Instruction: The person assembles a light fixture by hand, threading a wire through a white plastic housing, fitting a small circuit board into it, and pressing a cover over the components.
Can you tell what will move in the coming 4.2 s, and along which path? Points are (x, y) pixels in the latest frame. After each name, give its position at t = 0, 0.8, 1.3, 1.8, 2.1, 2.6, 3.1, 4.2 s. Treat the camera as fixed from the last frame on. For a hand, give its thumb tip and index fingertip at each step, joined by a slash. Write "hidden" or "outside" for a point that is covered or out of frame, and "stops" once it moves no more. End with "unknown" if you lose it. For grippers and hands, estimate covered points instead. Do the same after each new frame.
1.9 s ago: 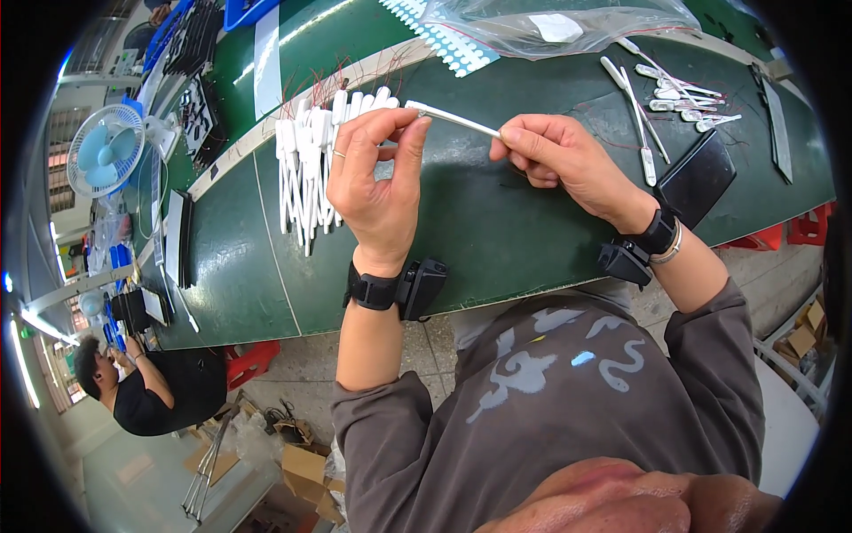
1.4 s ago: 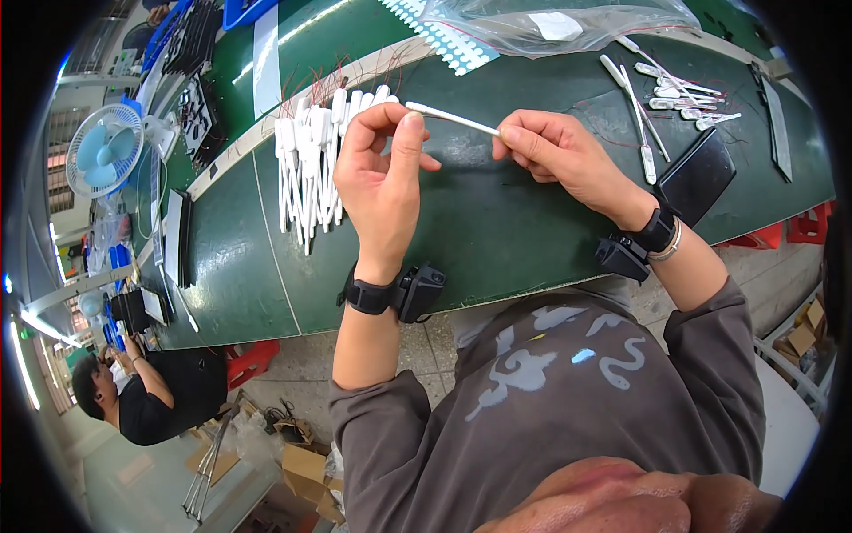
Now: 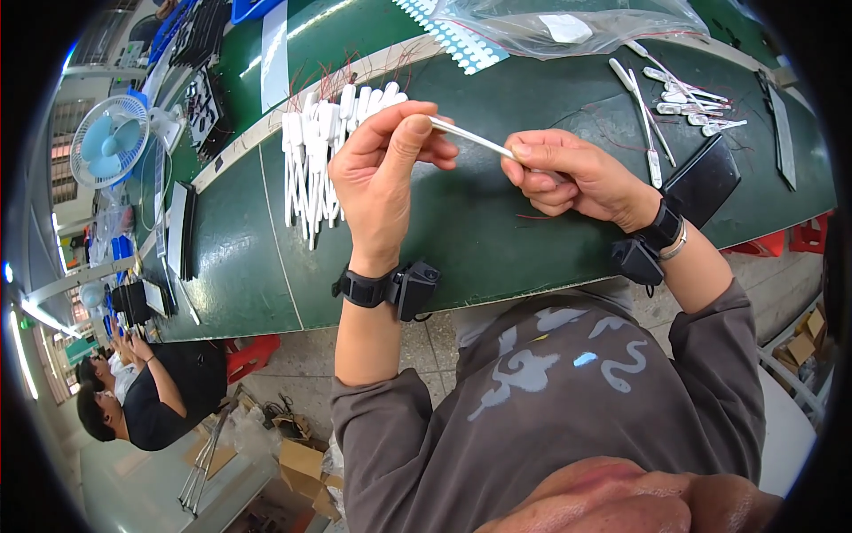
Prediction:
white plastic housing with red wire: (495, 147) (490, 126) (494, 127) (491, 136) (500, 149) (493, 159) (505, 176) (437, 135)
left hand: (415, 123)/(424, 103) (419, 112)/(437, 97) (426, 117)/(443, 105) (455, 133)/(461, 121) (474, 140)/(482, 137) (421, 108)/(444, 130) (443, 111)/(459, 140) (349, 105)/(383, 112)
right hand: (517, 149)/(523, 184) (513, 142)/(507, 158) (519, 138)/(513, 132) (517, 145)/(510, 144) (510, 161)/(504, 158) (512, 132)/(494, 171) (501, 163)/(492, 197) (508, 147)/(520, 197)

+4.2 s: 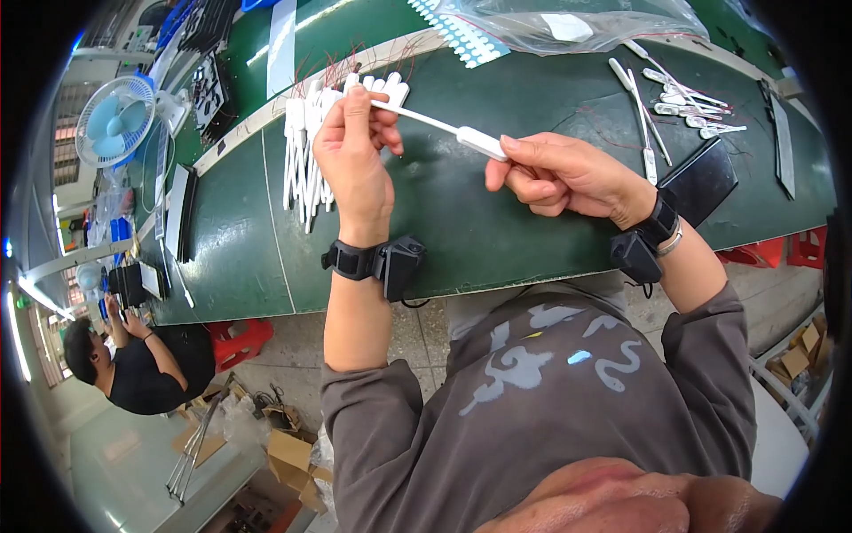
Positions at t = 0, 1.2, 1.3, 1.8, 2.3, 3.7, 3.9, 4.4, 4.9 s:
white plastic housing with red wire: (650, 59) (650, 59) (650, 59) (650, 59) (632, 51) (593, 117) (576, 127) (559, 151) (541, 160)
left hand: (350, 90)/(383, 99) (302, 179)/(296, 174) (314, 169)/(309, 165) (510, 144)/(510, 138) (545, 124)/(545, 118) (550, 100)/(561, 110) (538, 100)/(555, 120) (525, 100)/(529, 111) (516, 103)/(515, 104)
right hand: (503, 136)/(514, 185) (499, 154)/(507, 184) (520, 156)/(525, 187) (714, 95)/(711, 97) (627, 50)/(634, 48) (600, 58)/(583, 45) (580, 68)/(566, 53) (561, 97)/(559, 86) (555, 104)/(551, 99)

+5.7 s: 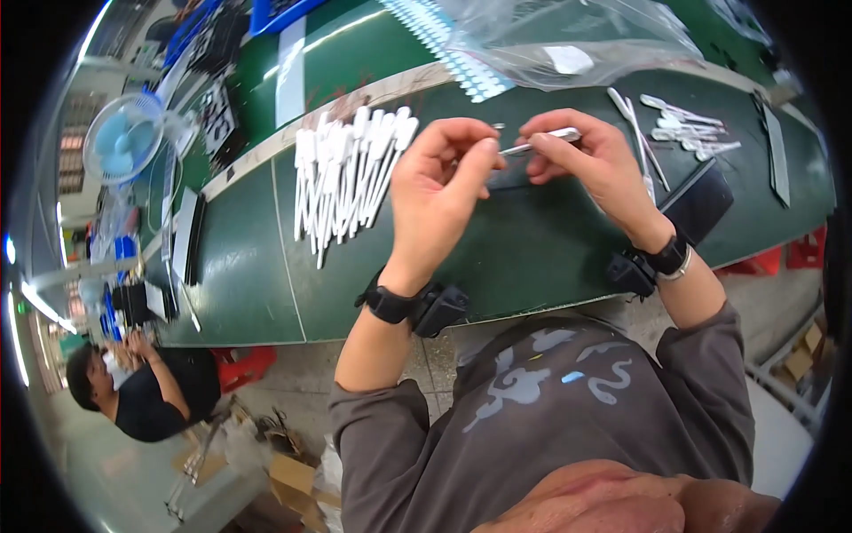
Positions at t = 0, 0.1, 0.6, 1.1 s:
white plastic housing with red wire: (524, 147) (528, 151) (504, 147) (512, 216)
left hand: (489, 143)/(490, 133) (490, 141)/(492, 133) (462, 130)/(464, 124) (465, 150)/(483, 131)
right hand: (542, 137)/(525, 132) (545, 134)/(525, 135) (551, 115)/(519, 129) (548, 136)/(530, 169)

